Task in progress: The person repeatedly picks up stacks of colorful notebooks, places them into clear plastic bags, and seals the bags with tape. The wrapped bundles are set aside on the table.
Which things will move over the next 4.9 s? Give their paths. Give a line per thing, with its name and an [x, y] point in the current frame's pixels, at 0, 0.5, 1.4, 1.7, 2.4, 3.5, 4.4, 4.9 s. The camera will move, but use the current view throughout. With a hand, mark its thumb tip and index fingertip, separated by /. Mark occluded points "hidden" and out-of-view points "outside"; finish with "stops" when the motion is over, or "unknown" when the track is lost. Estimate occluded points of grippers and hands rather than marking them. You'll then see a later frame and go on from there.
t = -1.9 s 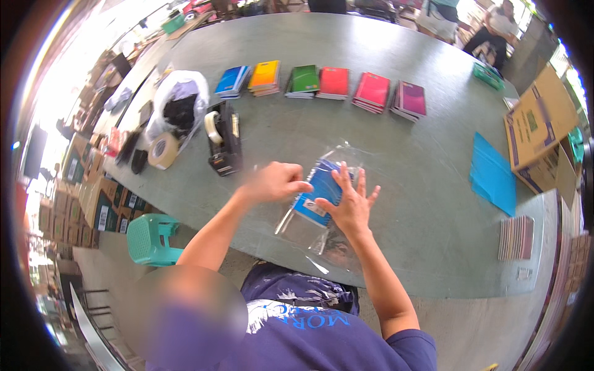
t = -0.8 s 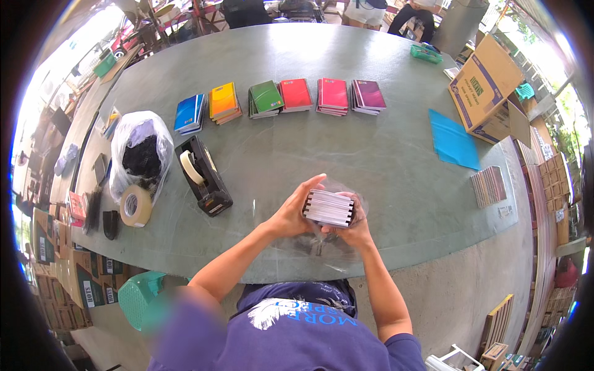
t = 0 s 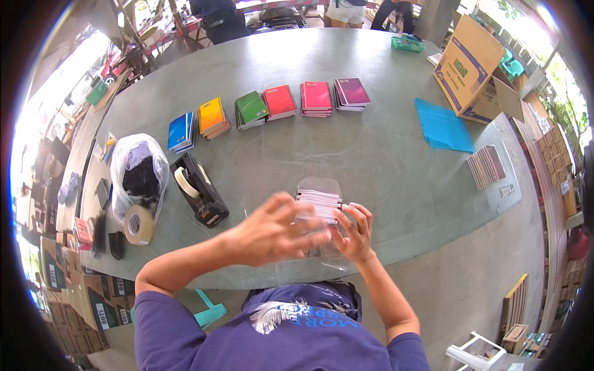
plastic-wrapped notebook bundle: [318, 209] [323, 207] [312, 205] [315, 209] [305, 212] [305, 215] [297, 206] [293, 201]
left hand: [300, 248]/[322, 231] [316, 209]/[319, 210] [320, 223]/[310, 174] [318, 209]/[319, 194] [306, 229]/[309, 216] [315, 219]/[317, 224] [322, 236]/[305, 202] [278, 179]/[295, 185]
right hand: [329, 228]/[335, 211] [326, 229]/[320, 219] [325, 229]/[327, 214] [328, 213]/[332, 194] [319, 218]/[308, 196] [322, 219]/[306, 198] [335, 219]/[329, 172] [306, 188]/[302, 181]

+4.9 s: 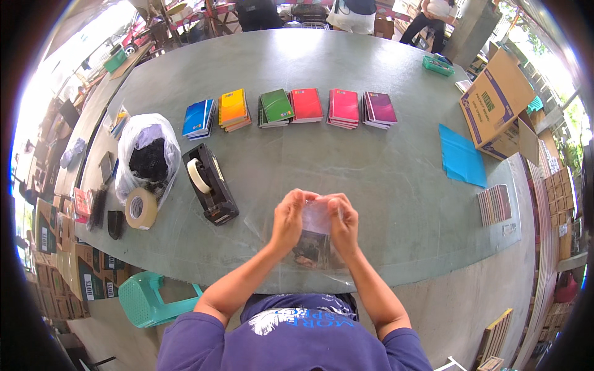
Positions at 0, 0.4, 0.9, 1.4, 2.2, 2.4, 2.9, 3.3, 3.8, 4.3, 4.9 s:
plastic-wrapped notebook bundle: [316, 221] [321, 221] [315, 216] [316, 219] [314, 227] [314, 222] [312, 220] [313, 218] [311, 220] [305, 217] [300, 223]
left hand: [300, 193]/[314, 199] [320, 240]/[325, 208] [291, 249]/[314, 241] [308, 211]/[317, 190] [313, 221]/[315, 218] [306, 205]/[312, 202] [312, 230]/[305, 187] [316, 216]/[315, 199] [305, 229]/[311, 217] [259, 222]/[254, 210] [218, 220]/[218, 223]
right hand: [327, 206]/[323, 197] [327, 243]/[342, 220] [324, 236]/[322, 220] [328, 238]/[331, 225] [326, 238]/[317, 225] [327, 237]/[318, 224] [323, 231]/[322, 222] [320, 217]/[327, 206] [326, 226]/[321, 211] [316, 221]/[304, 204] [317, 217]/[302, 202]

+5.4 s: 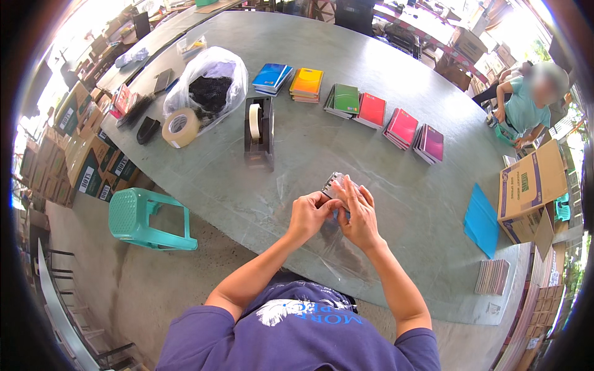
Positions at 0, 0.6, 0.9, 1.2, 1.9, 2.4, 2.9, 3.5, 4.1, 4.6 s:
plastic-wrapped notebook bundle: [334, 195] [342, 194] [421, 248] [465, 285] [479, 269] stops
stack of assorted spiral notebooks: hidden hidden hidden hidden hidden [278, 73] [326, 136] [349, 156] [375, 171] [405, 190]
left hand: [337, 200]/[330, 207] [330, 211]/[342, 180] [399, 263]/[433, 253] [397, 322]/[424, 324] [283, 76]/[281, 75] [285, 80]/[283, 78] [325, 89]/[312, 85] [346, 116]/[346, 107] [364, 127]/[369, 115] [415, 154]/[405, 144]
right hand: [341, 208]/[344, 179] [353, 188]/[346, 186] [452, 255]/[439, 250] [445, 284]/[465, 279] [426, 230]/[437, 219] [350, 150]/[351, 146] [330, 131]/[335, 135] [360, 157]/[356, 152] [385, 172]/[382, 169] [415, 192]/[410, 186]

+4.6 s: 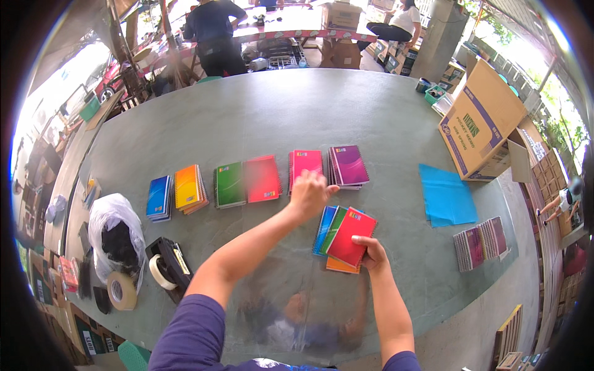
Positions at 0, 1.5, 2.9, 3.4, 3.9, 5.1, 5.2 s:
stack of assorted spiral notebooks: [345, 237] [251, 228] [342, 214] [350, 231] [369, 241] [352, 308] [346, 327]
left hand: [335, 195]/[319, 190] [224, 211]/[220, 202] [330, 233]/[328, 206] [303, 189]/[302, 182] [365, 211]/[364, 201] [332, 347]/[370, 345] [326, 339]/[356, 335]
right hand: [356, 236]/[349, 228] [262, 233]/[257, 220] [335, 223]/[339, 207] [361, 221]/[352, 223] [379, 232]/[367, 230] [369, 297]/[345, 296] [359, 306]/[336, 306]

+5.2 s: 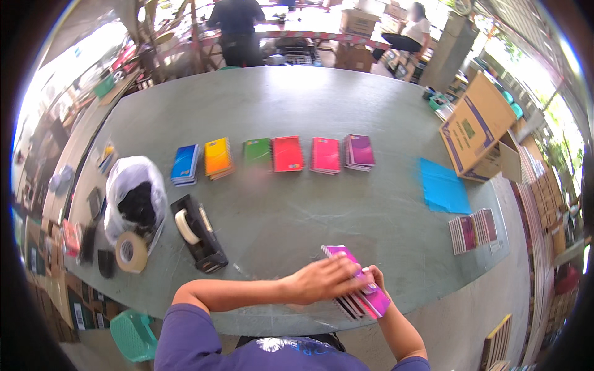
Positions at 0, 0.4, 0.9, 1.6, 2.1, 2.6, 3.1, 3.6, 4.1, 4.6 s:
stack of assorted spiral notebooks: [356, 283] [312, 279] [306, 275] [318, 283] [319, 293] [324, 266] [318, 266] stops
clear plastic wrapping sheet: [302, 269] [302, 269] [302, 269] [302, 269] [302, 269] [302, 269] [302, 269] [302, 269] [302, 269] [315, 268]
left hand: [339, 292]/[369, 282] [300, 294]/[307, 265] [300, 294]/[306, 262] [309, 298]/[310, 267] [308, 300]/[314, 272] [322, 287]/[312, 255] [323, 282]/[303, 262] [318, 264]/[302, 258] [352, 312]/[346, 309] [350, 309]/[348, 307]
right hand: [367, 267]/[345, 267] outside [313, 359]/[352, 324] [302, 304]/[324, 272] [307, 302]/[331, 277] [333, 256]/[333, 260] [325, 256]/[333, 269] [325, 255]/[333, 271] [374, 252]/[366, 271] [364, 301]/[360, 308]

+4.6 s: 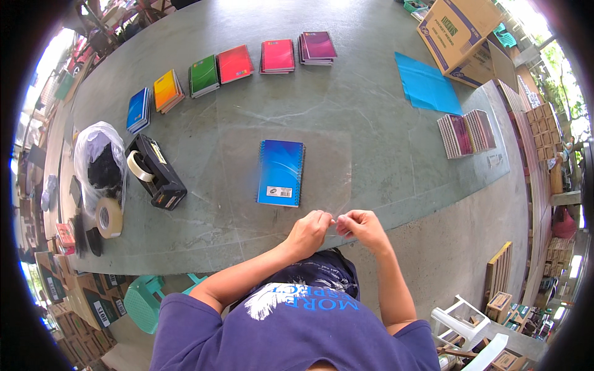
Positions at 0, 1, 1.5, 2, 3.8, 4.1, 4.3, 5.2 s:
clear plastic wrapping sheet: [286, 181] [271, 177] [270, 173] [272, 179] [284, 176] [286, 176] [281, 175] [281, 181]
left hand: [330, 224]/[327, 222] [283, 145]/[274, 134] [290, 110]/[296, 96] [284, 142]/[289, 137] [287, 190]/[278, 185] [186, 184]/[185, 187] [153, 186]/[157, 193] [285, 165]/[271, 151]
right hand: [345, 214]/[343, 223] [275, 190]/[284, 192] [273, 195]/[280, 183] [278, 199]/[281, 165] [297, 177]/[285, 167] [295, 177]/[294, 170] [281, 170]/[289, 162] [282, 183]/[298, 127]

